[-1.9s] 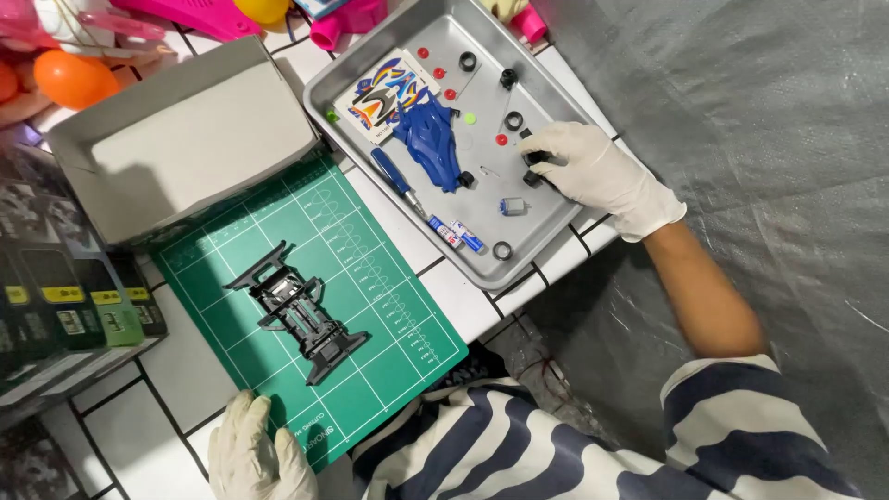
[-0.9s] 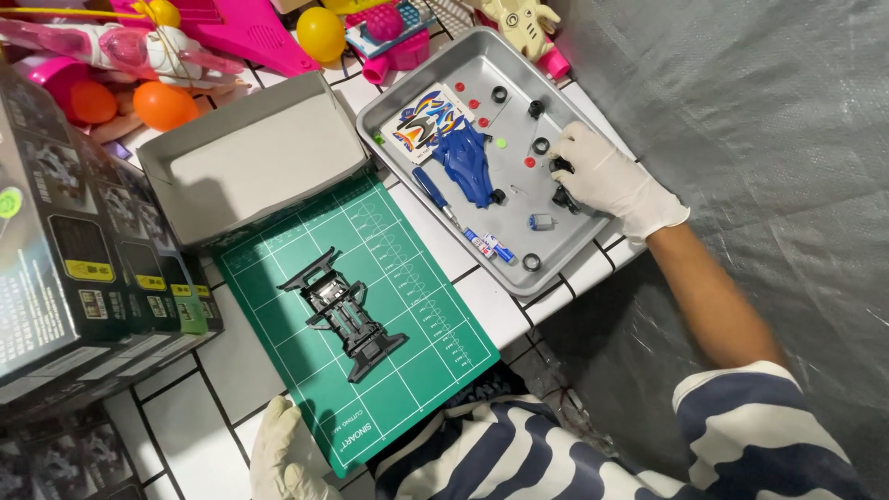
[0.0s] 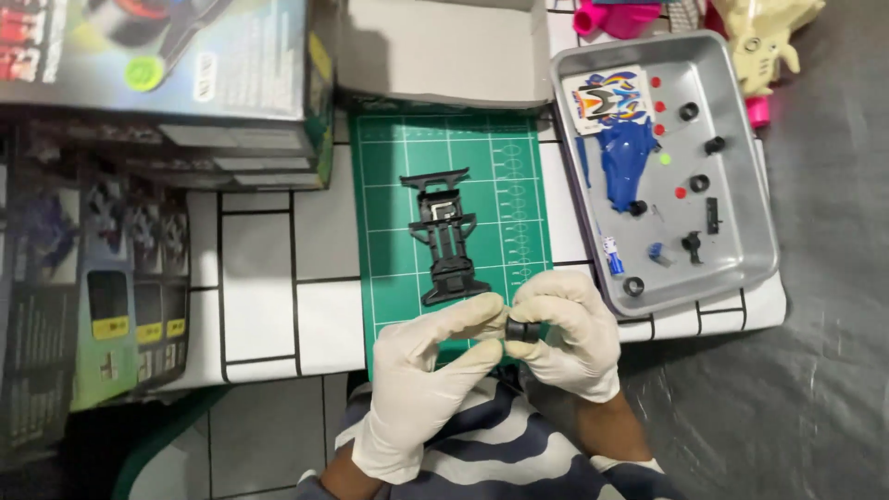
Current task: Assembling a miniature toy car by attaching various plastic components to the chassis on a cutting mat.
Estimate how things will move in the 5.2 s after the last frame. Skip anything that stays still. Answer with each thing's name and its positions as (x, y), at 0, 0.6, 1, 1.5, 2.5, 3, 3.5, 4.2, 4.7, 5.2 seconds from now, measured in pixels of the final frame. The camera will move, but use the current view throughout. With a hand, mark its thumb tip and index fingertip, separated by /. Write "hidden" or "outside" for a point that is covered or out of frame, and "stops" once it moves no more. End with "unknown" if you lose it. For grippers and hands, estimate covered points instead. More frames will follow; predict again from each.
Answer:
black toy wheel with tire: (522, 331) (497, 349) (497, 392) (473, 367) (486, 381) (496, 406) hidden hidden hidden hidden
left hand: (501, 344)/(495, 308) (490, 363)/(478, 339) (489, 410)/(475, 380) (464, 376)/(461, 351) (488, 377)/(479, 352) (476, 334)/(461, 318) (395, 398)/(366, 372) (361, 402)/(334, 384) (409, 400)/(367, 392) (401, 378)/(352, 383)
right hand: (509, 343)/(515, 309) (496, 358)/(517, 329) (520, 378)/(514, 386) (512, 391)/(519, 328) (485, 381)/(490, 349) (498, 450)/(482, 320) (461, 392)/(432, 350) (452, 418)/(414, 376) (463, 406)/(416, 370) (416, 383)/(403, 345)

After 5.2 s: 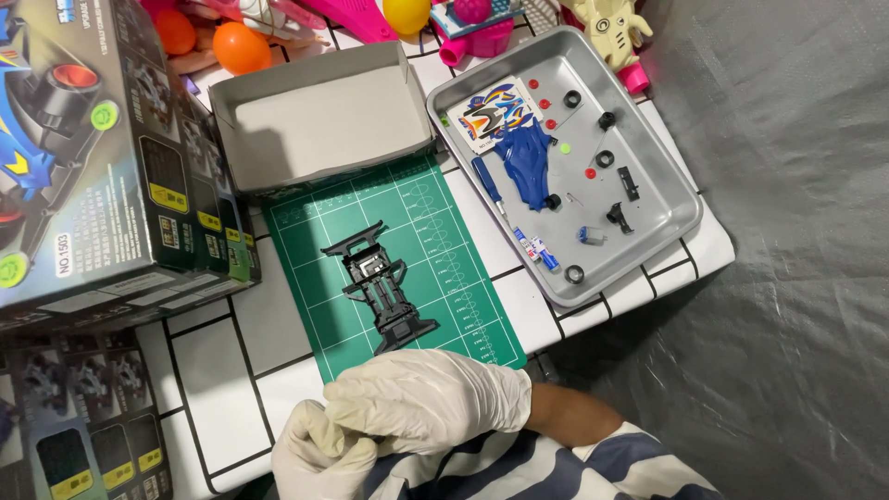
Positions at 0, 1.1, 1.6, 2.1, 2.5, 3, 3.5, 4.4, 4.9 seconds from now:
black wheel hub: (614, 215) (614, 215) (614, 215) (623, 219) (635, 160) (618, 157) (616, 156) hidden hidden
left hand: (373, 434)/(329, 454) (315, 429)/(293, 405) (327, 397)/(299, 382) (335, 390)/(306, 378) (331, 393)/(309, 384) (331, 388)/(306, 376) stops
right hand: (366, 440)/(337, 410) (585, 267)/(584, 246) (634, 231)/(627, 212) (625, 231)/(611, 213) (631, 172)/(627, 153) (629, 161)/(606, 149) (628, 161)/(601, 148) (627, 160)/(609, 169) (606, 152)/(603, 170)

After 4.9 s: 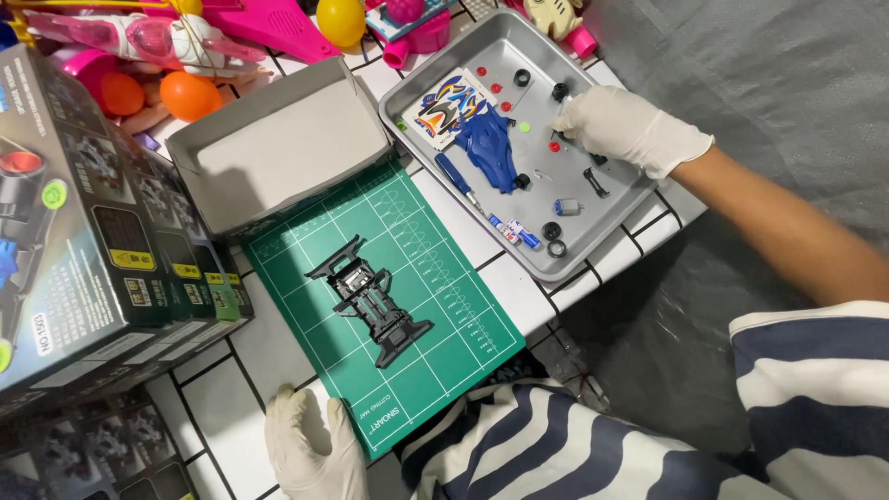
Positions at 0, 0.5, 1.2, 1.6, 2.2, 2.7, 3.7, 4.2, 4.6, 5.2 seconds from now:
black rubber tire: (564, 133) (567, 128) (594, 146) (578, 156) (563, 173) (568, 176) (567, 179) (567, 179) hidden hidden
black rubber tire: (557, 249) (557, 249) (557, 249) (557, 249) (557, 249) (557, 249) (557, 249) (553, 240) (554, 173) (535, 182)
right hand: (560, 120)/(562, 138) (570, 132)/(560, 127) (579, 155)/(576, 143) (571, 167)/(560, 153) (564, 178)/(545, 160) (579, 179)/(562, 171) (577, 194)/(577, 200) (553, 254)/(561, 240) (560, 188)/(533, 175) (531, 186)/(510, 173)

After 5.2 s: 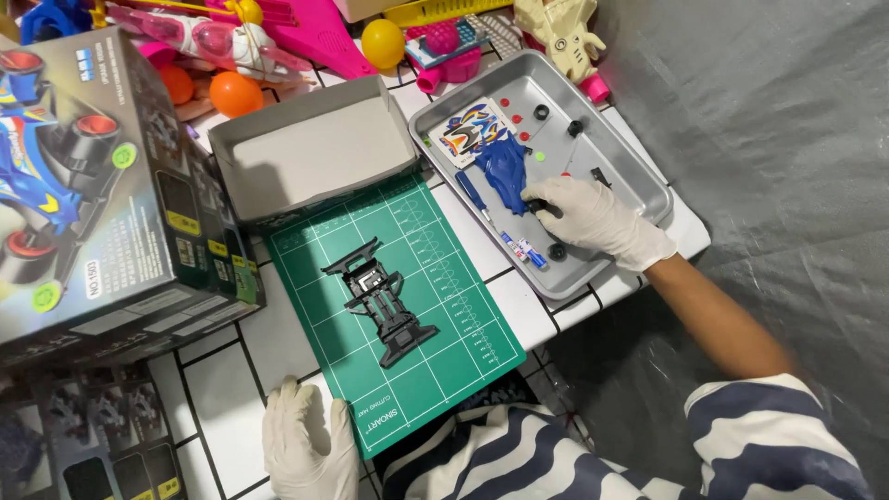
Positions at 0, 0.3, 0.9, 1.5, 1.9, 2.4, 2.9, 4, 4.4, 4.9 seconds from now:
black rubber tire: (546, 208) (542, 206) (573, 192) (557, 204) (556, 207) (554, 209) (552, 217) (574, 248) (583, 249) (725, 230)
black wheel hub: (533, 206) (532, 208) (552, 210) (552, 210) (553, 211) hidden hidden hidden hidden hidden
right hand: (542, 212)/(523, 198) (543, 213)/(522, 200) (574, 201)/(547, 183) (565, 211)/(545, 199) (562, 213)/(544, 199) (557, 214)/(542, 201) (559, 214)/(549, 215) (545, 254)/(562, 235) (555, 256)/(573, 230) (727, 199)/(689, 200)

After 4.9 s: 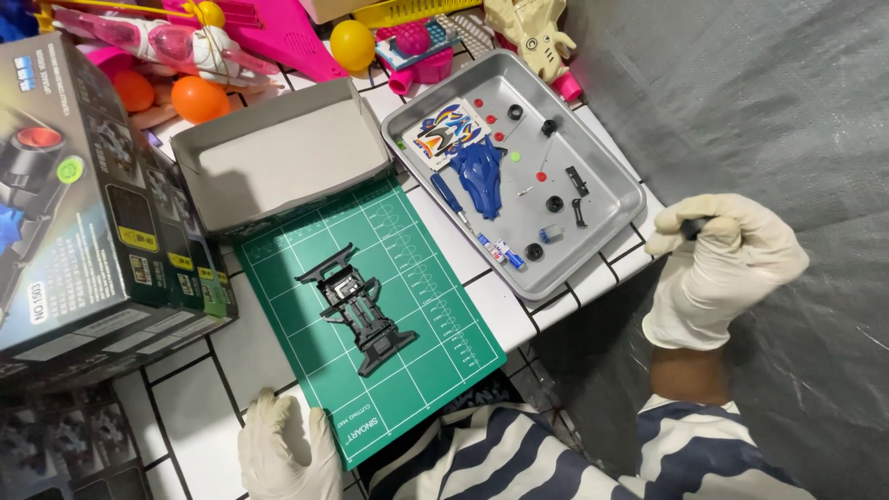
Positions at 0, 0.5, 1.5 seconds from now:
black rubber tire: (692, 228) (543, 206) (524, 212)
right hand: (692, 198)/(655, 199) (534, 218)/(522, 209) (552, 105)/(544, 101)

